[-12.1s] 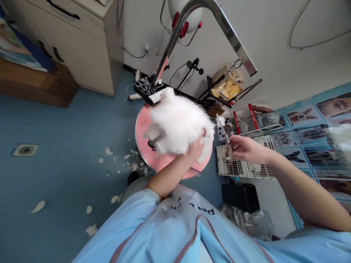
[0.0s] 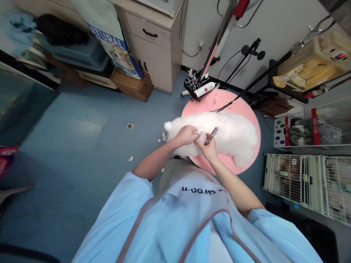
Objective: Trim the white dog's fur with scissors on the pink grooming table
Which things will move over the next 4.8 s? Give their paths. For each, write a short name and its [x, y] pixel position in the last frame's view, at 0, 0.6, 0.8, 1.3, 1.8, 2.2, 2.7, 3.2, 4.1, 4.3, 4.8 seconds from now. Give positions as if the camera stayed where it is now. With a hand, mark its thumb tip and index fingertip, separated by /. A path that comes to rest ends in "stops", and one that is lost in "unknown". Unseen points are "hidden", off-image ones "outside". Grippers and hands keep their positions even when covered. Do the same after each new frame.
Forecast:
metal grooming scissors: [224, 133] [225, 138] [230, 144] [227, 154] [216, 138] [208, 140] [202, 139] [203, 150] [184, 164] [190, 163] [195, 158]
fluffy white dog: [214, 134] [218, 137] [219, 137] [222, 139] [221, 139] [215, 141] [213, 140] [213, 141] [216, 141] [216, 143] [216, 139]
left hand: [197, 136]/[195, 139] [203, 143]/[203, 144] [207, 149]/[207, 150] [208, 145]/[207, 147] [202, 143]/[200, 146] [191, 153]/[189, 145] [186, 154]/[185, 148] unknown

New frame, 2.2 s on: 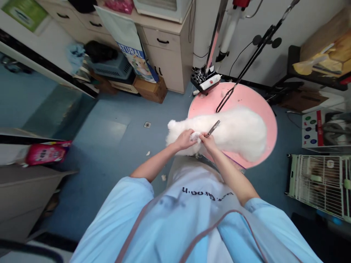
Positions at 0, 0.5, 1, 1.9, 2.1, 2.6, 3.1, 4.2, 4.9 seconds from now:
metal grooming scissors: [212, 129] [207, 129] [208, 140] [191, 154] [196, 153] [200, 147] [208, 152] [233, 146] [235, 159]
right hand: [199, 134]/[201, 139] [194, 136]/[196, 140] [195, 140]/[195, 144] [184, 162]/[189, 160] [189, 161]/[191, 158] [191, 156]/[194, 152] [202, 162]/[204, 158] [215, 146]/[218, 152] [236, 175]/[239, 168]

